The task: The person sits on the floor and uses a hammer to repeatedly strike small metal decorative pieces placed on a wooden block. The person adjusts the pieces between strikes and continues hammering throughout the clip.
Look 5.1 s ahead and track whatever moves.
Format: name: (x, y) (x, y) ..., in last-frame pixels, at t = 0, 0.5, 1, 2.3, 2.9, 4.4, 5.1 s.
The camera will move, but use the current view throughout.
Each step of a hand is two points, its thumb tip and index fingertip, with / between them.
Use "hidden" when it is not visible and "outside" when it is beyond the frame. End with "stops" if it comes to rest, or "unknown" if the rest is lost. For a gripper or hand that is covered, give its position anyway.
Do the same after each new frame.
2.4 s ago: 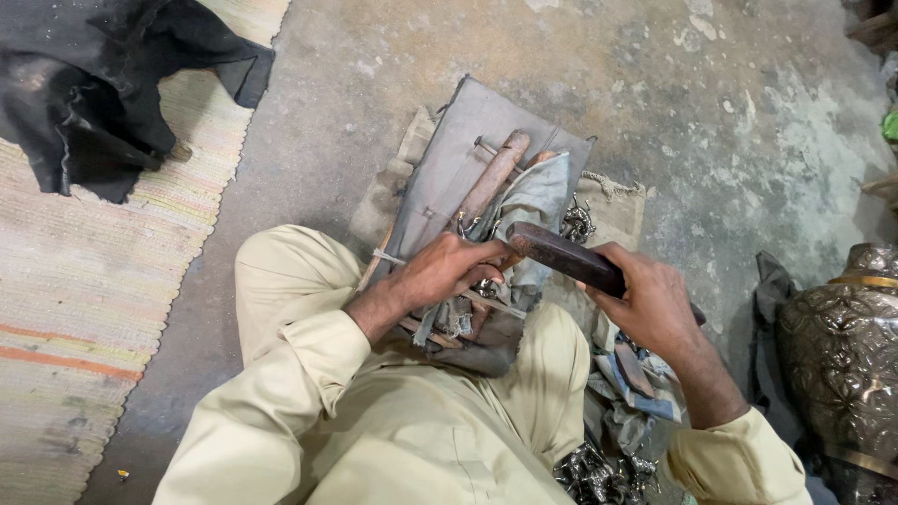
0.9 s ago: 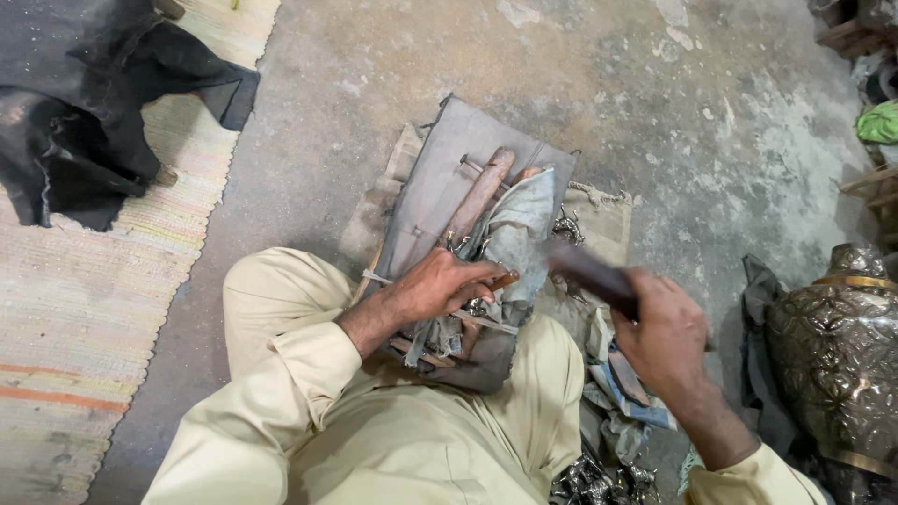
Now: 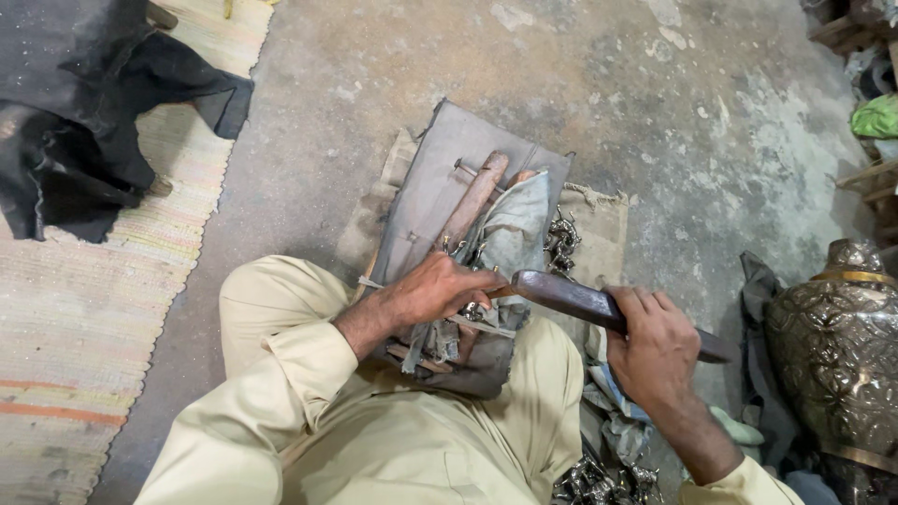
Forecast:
dark wooden mallet bar: (612, 311) (609, 323) (644, 284) (663, 265) (615, 296) (618, 312) (574, 305)
small brown chisel: (501, 290) (492, 275) (498, 283) (498, 278) (501, 285) (503, 301) (473, 274)
left hand: (479, 297)/(502, 280) (479, 287)/(495, 266) (487, 300)/(501, 275) (484, 296)/(498, 270) (479, 299)/(497, 277) (479, 307)/(502, 293) (470, 289)/(477, 266)
right hand: (614, 326)/(612, 293) (600, 332)/(601, 305) (611, 298)/(629, 284) (622, 283)/(642, 265) (615, 304)/(614, 277) (622, 317)/(624, 293) (568, 330)/(577, 304)

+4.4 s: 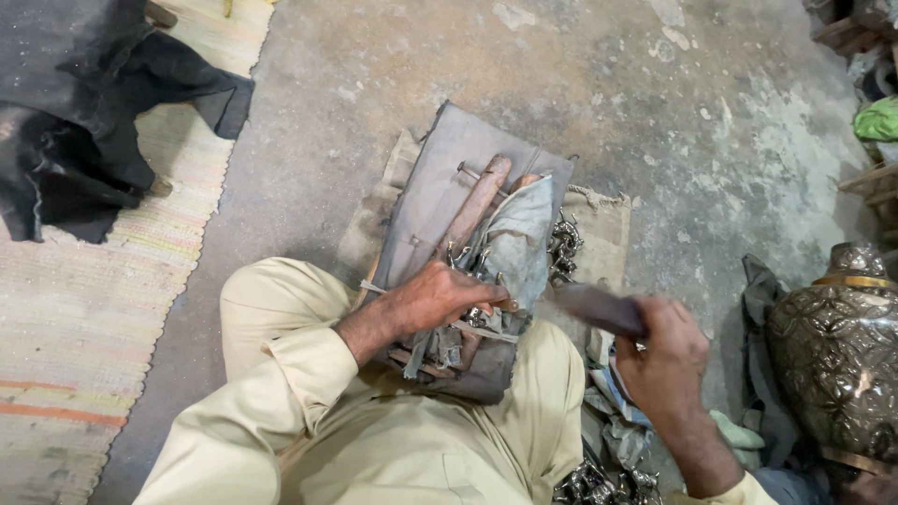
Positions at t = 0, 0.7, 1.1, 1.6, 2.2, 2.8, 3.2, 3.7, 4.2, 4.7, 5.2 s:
dark wooden mallet bar: (620, 316) (575, 308) (584, 265) (607, 239) (611, 231) (601, 221) (613, 229) (607, 230) (611, 238) (615, 246) (590, 255)
small brown chisel: (504, 303) (474, 276) (478, 272) (481, 272) (482, 271) (489, 274) stops
left hand: (480, 309)/(503, 296) (471, 291)/(478, 268) (464, 283)/(479, 263) (468, 283)/(483, 270) (476, 288)/(486, 262) (474, 285)/(488, 262) (475, 289)/(486, 262) (482, 294)/(490, 268) (483, 294)/(488, 272) (485, 298)/(483, 274) (486, 294)/(489, 270)
right hand: (623, 321)/(626, 297) (570, 333)/(578, 307) (583, 279)/(581, 244) (595, 248)/(569, 210) (604, 240)/(578, 207) (600, 240)/(589, 208) (612, 236)/(590, 209) (603, 242)/(588, 214) (610, 247)/(578, 218) (613, 254)/(585, 225) (582, 271)/(581, 245)

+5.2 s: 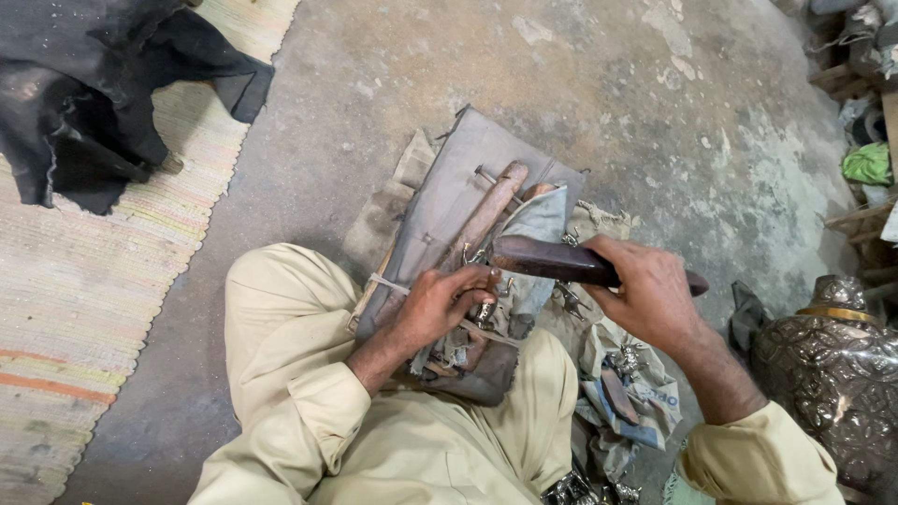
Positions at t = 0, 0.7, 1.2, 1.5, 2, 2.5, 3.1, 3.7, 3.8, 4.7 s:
dark wooden mallet bar: (595, 267) (608, 229) (602, 232) (613, 256) (599, 280) (611, 275) (621, 296) (613, 301) (594, 294) (590, 282)
small brown chisel: (492, 278) (493, 277) (493, 278) (472, 261) (499, 291) (495, 292) (496, 294) (484, 280) (490, 287) (496, 289)
left hand: (489, 297)/(493, 273) (489, 295)/(493, 269) (487, 295)/(492, 266) (479, 289)/(475, 267) (495, 313)/(495, 288) (489, 311)/(494, 284) (481, 313)/(495, 285) (481, 301)/(483, 269) (488, 308)/(493, 277) (488, 311)/(498, 280)
right hand: (586, 281)/(587, 256) (611, 256)/(618, 227) (609, 256)/(611, 224) (610, 272)/(608, 240) (599, 300)/(592, 268) (614, 289)/(620, 266) (620, 306)/(612, 278) (611, 315)/(611, 288) (602, 317)/(604, 294) (593, 305)/(601, 276)

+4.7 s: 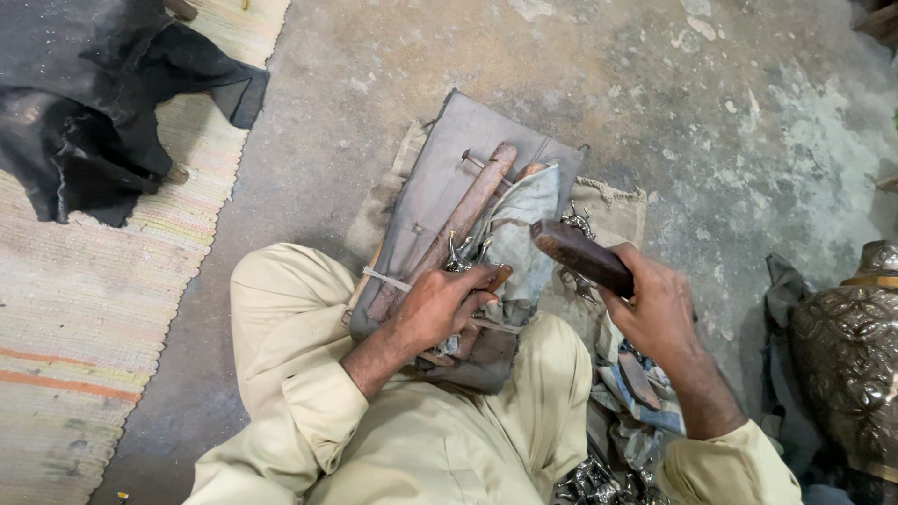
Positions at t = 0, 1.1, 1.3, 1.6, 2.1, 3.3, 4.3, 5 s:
dark wooden mallet bar: (598, 264) (619, 271) (623, 237) (618, 242) (619, 247) (581, 263) (598, 224) (601, 207)
small brown chisel: (498, 276) (499, 275) (502, 274) (502, 276) (501, 279) (459, 251) (451, 258) (462, 257)
left hand: (492, 300)/(500, 268) (494, 296)/(495, 269) (492, 297)/(495, 270) (492, 298)/(496, 271) (487, 300)/(498, 270) (472, 267)/(459, 241) stops
right hand: (602, 287)/(608, 257) (620, 285)/(607, 255) (614, 269)/(631, 250) (612, 267)/(629, 248) (611, 271)/(627, 252) (573, 272)/(582, 242) (593, 239)/(576, 208) (600, 227)/(608, 193)

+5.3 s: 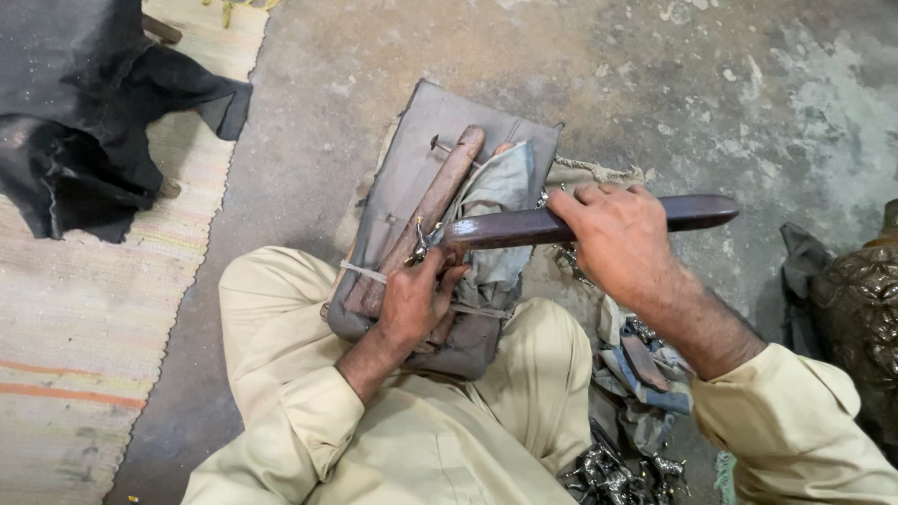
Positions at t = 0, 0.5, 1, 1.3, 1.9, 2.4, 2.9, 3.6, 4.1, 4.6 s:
dark wooden mallet bar: (589, 222) (592, 222) (594, 225) (598, 226) (578, 214) (584, 232) (593, 245) (554, 252) (592, 255) (561, 246)
left hand: (462, 269)/(447, 255) (462, 269)/(455, 247) (458, 271)/(453, 245) (452, 273)/(454, 240) (463, 273)/(456, 247) (458, 277)/(459, 251) (462, 282)/(460, 257) (459, 276)/(450, 244) (458, 283)/(457, 260) (463, 262)/(449, 234)
right hand: (585, 227)/(555, 199) (587, 231)/(563, 202) (591, 230)/(566, 204) (595, 236)/(575, 209) (584, 229)/(580, 196) (588, 247)/(578, 212) (596, 257)/(575, 226) (556, 281)/(573, 264) (594, 272)/(579, 239) (561, 261)/(559, 229)

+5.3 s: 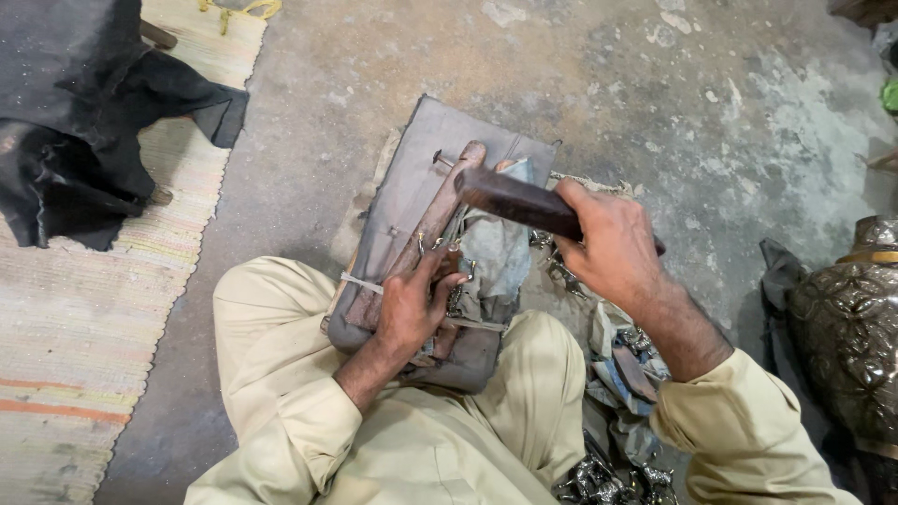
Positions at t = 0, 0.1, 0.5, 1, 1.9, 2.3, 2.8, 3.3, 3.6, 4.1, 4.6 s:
dark wooden mallet bar: (553, 212) (572, 230) (554, 205) (560, 217) (576, 265) (575, 431) (601, 444) (601, 444) (601, 444) (601, 444) hidden
small brown chisel: (452, 261) (453, 262) (453, 265) (456, 267) (379, 261) (355, 305) (404, 313) (408, 309) (405, 309) (397, 296) (393, 387)
thin grey strap: (469, 324) (469, 324) (469, 324) (469, 324) (469, 324) (469, 324) (469, 324) (469, 324) (469, 324) (470, 294) (429, 363)
left hand: (455, 277)/(450, 248) (459, 278)/(451, 257) (454, 281)/(453, 250) (457, 286)/(455, 256) (391, 284)/(388, 260) (342, 310)/(355, 309) (401, 320)/(412, 302) (402, 318)/(414, 300) (400, 319)/(411, 301) (399, 301)/(410, 283) (387, 396)/(398, 366)
right hand: (558, 236)/(559, 204) (570, 238)/(551, 214) (563, 233)/(569, 201) (566, 241)/(562, 205) (562, 289)/(580, 274) (564, 397)/(573, 396) (501, 337)/(507, 317) (530, 287)/(528, 275) (543, 271)/(538, 259) (464, 331)/(474, 325) (414, 333)/(404, 260)

